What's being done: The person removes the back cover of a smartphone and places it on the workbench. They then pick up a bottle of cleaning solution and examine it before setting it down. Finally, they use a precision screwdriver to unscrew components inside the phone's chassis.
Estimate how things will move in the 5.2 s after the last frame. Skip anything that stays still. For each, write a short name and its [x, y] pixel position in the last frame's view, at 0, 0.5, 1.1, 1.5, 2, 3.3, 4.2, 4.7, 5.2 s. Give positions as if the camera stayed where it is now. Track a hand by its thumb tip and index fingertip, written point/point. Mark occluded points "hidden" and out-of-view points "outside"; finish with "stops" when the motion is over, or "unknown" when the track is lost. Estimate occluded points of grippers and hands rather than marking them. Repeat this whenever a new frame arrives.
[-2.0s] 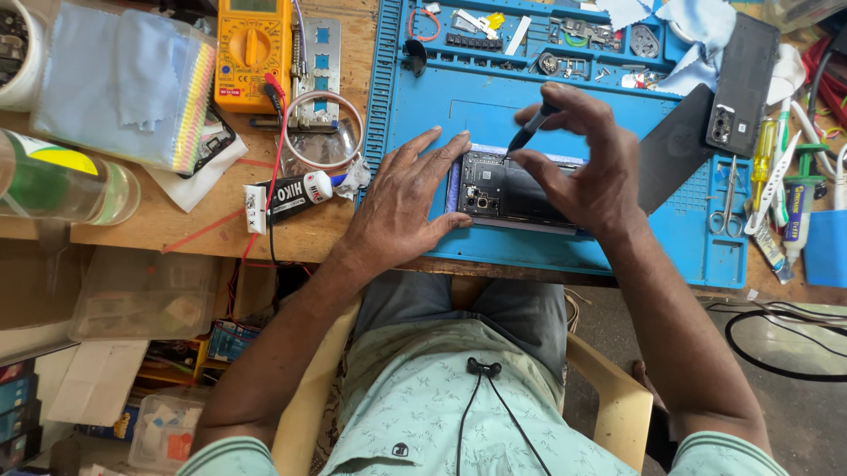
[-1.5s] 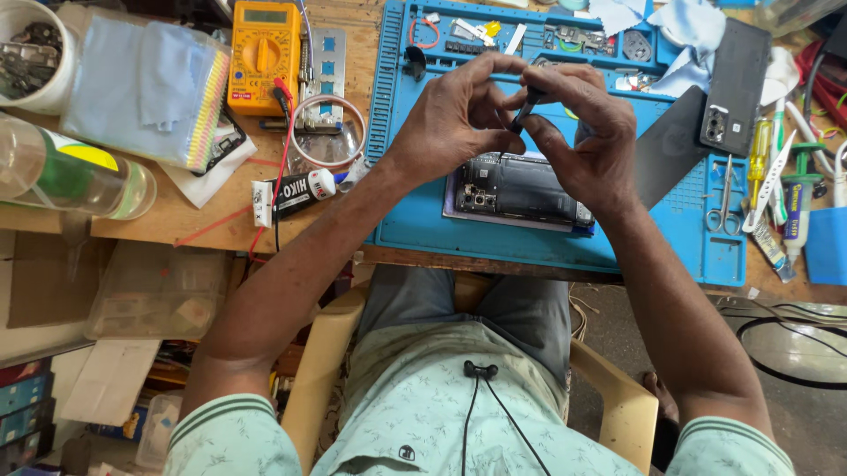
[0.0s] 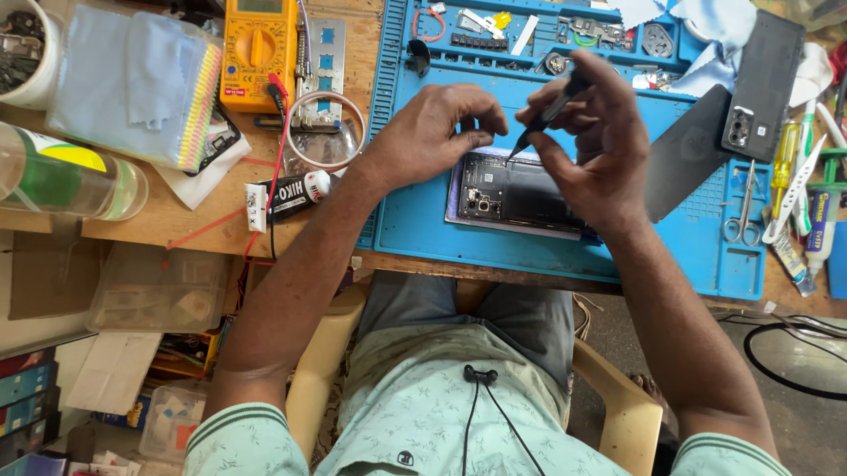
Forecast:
black precision screwdriver: [549, 112] [538, 118] [515, 131] [516, 115] [518, 122] [558, 99] [530, 144] [530, 155] [538, 155]
left hand: [490, 138]/[503, 125] [480, 170]/[480, 143] [481, 165]/[484, 139] [517, 152]/[550, 68] [505, 149]/[538, 71] [486, 154]/[495, 136] [461, 223]/[492, 144] [461, 222]/[490, 143] [520, 178]/[562, 103]
right hand: [529, 134]/[578, 64] [519, 141]/[557, 80] [502, 152]/[522, 93] [525, 127]/[522, 72] [507, 142]/[522, 76] [529, 120]/[587, 49] [517, 154]/[533, 100] [506, 173]/[537, 119] [525, 180]/[549, 119]

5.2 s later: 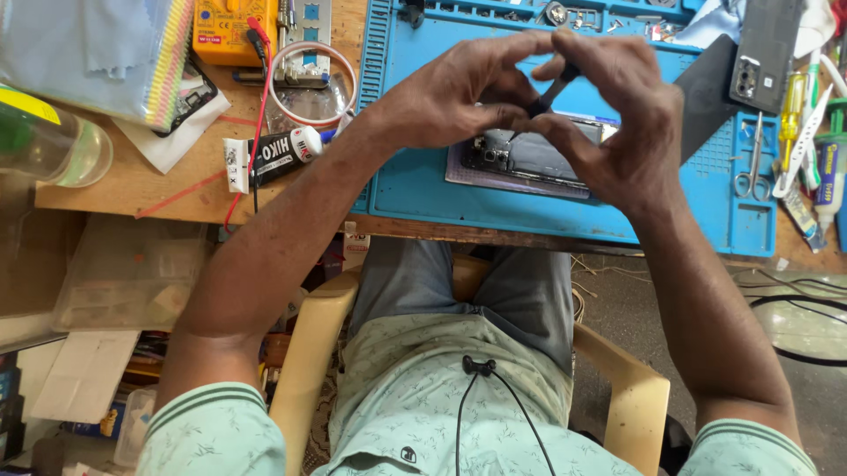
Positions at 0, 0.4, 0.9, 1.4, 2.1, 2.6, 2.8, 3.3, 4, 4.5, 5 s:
black precision screwdriver: [548, 97] [548, 94] [546, 92] [546, 91] [596, 36] [589, 50] [570, 81] [550, 115] [539, 128] [544, 123] [541, 116]
left hand: [526, 127]/[572, 38] [532, 123]/[558, 41] [525, 121]/[557, 32] [532, 120]/[557, 52] [512, 96]/[514, 76] [495, 78]/[501, 77] [491, 129]/[496, 87] [470, 174]/[494, 100] [500, 155]/[541, 77] [523, 155]/[562, 77] [524, 157]/[571, 62]
right hand: [533, 125]/[565, 43] [548, 108]/[561, 40] [542, 105]/[552, 39] [538, 106]/[565, 34] [572, 53]/outside [568, 60]/outside [555, 90]/[615, 10] [538, 119]/[582, 51] [521, 139]/[540, 74] [528, 138]/[551, 71] [527, 138]/[554, 62]

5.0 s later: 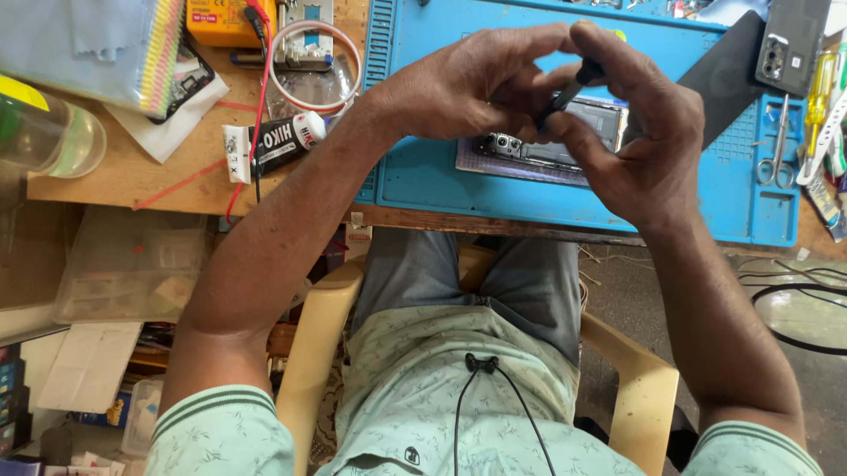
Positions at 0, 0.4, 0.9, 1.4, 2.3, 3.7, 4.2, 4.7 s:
black precision screwdriver: [561, 99] [565, 96] [574, 93] [616, 36] [545, 96] [528, 95] stops
left hand: [540, 143]/[594, 40] [538, 146]/[590, 38] [528, 110]/[562, 59] [520, 94]/[532, 61] [465, 164]/[506, 78] [506, 141]/[574, 46] [506, 139]/[566, 34] [496, 120]/[540, 37]
right hand: [546, 123]/[580, 39] [552, 118]/[590, 42] [550, 116]/[619, 20] [579, 59]/outside [505, 117]/[572, 42] [517, 120]/[536, 47] [519, 117]/[540, 47] [517, 118]/[556, 29]

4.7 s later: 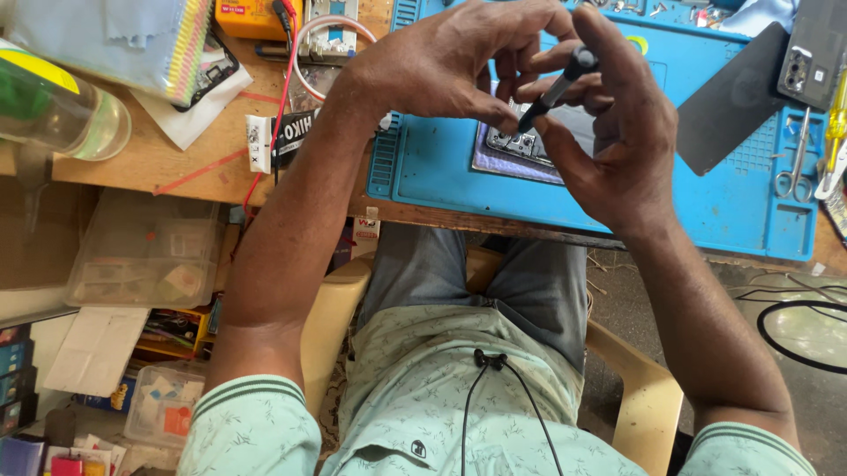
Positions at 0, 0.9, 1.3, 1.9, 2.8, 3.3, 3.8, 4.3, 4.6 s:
black precision screwdriver: [552, 93] [549, 89] [528, 94] [535, 88] [534, 84] [530, 83] [568, 65] [645, 4] outside
left hand: [516, 121]/[565, 40] [480, 154]/[531, 68] [479, 157]/[510, 87] [512, 140]/[570, 53] [502, 125]/[565, 29] [505, 128]/[566, 35] [488, 116]/[518, 78] [521, 61]/[521, 51] [522, 25]/[534, 25]
right hand: [538, 119]/[584, 31] [528, 108]/[582, 27] [514, 116]/[544, 29] [529, 114]/[551, 24] [523, 108]/[542, 31] [519, 111]/[540, 19] [545, 87]/outside [621, 25]/outside [664, 28]/outside

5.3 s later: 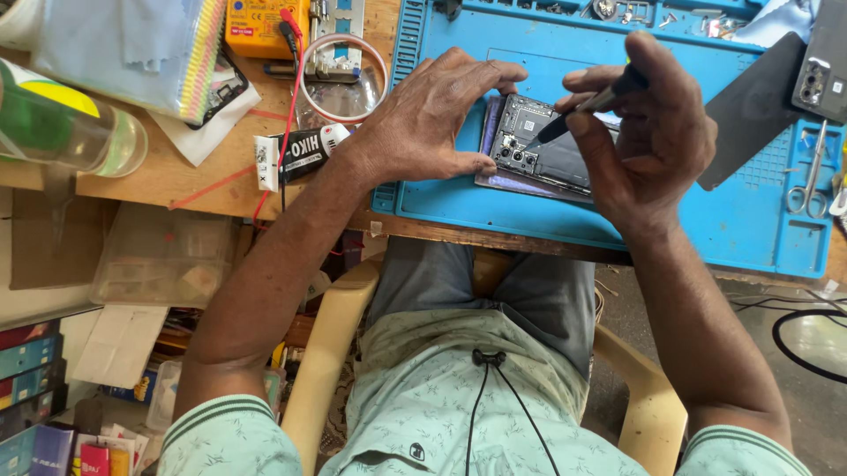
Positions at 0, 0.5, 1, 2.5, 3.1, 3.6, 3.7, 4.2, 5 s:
black precision screwdriver: [589, 106] [573, 117] [567, 115] [553, 96] [552, 93] [558, 100] [555, 104] [587, 86] [700, 21]
left hand: [489, 175]/[524, 71] [488, 174]/[517, 78] [486, 174]/[515, 83] [530, 132]/[560, 43] [532, 133]/[556, 41] [536, 135]/[574, 48] [532, 139]/[570, 49] [517, 116]/[529, 91] [537, 74]/[539, 72]
right hand: [571, 112]/[638, 37] [561, 125]/[613, 60] [553, 121]/[601, 59] [529, 124]/[555, 32] [548, 115]/[574, 32] [538, 126]/[582, 29] [536, 127]/[585, 31] [560, 106]/[646, 3] [653, 41]/outside

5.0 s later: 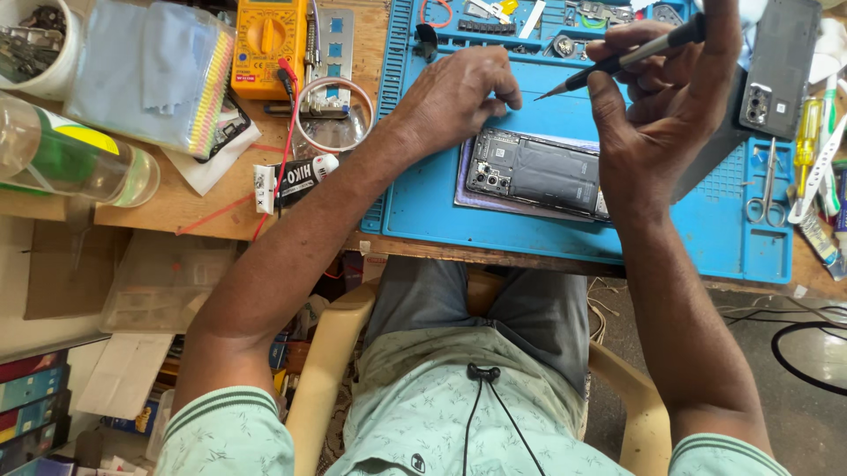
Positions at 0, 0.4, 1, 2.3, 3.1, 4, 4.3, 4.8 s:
black precision screwdriver: [627, 58] [628, 58] [626, 61] [489, 136] [499, 121] [506, 132] [507, 137] [531, 115]
left hand: [507, 105]/[507, 104] [502, 116]/[496, 105] [493, 104]/[480, 89] [469, 200]/[489, 110] [496, 162]/[504, 82] [488, 158]/[499, 89] [491, 160]/[499, 101] [477, 160]/[477, 143]
right hand: [596, 74]/[707, 20] [596, 74]/[710, 18] [594, 74]/[714, 16] [483, 161]/[492, 96] [492, 140]/[503, 79] [493, 141]/[497, 88] [489, 147]/[510, 79] [512, 127]/[567, 50]

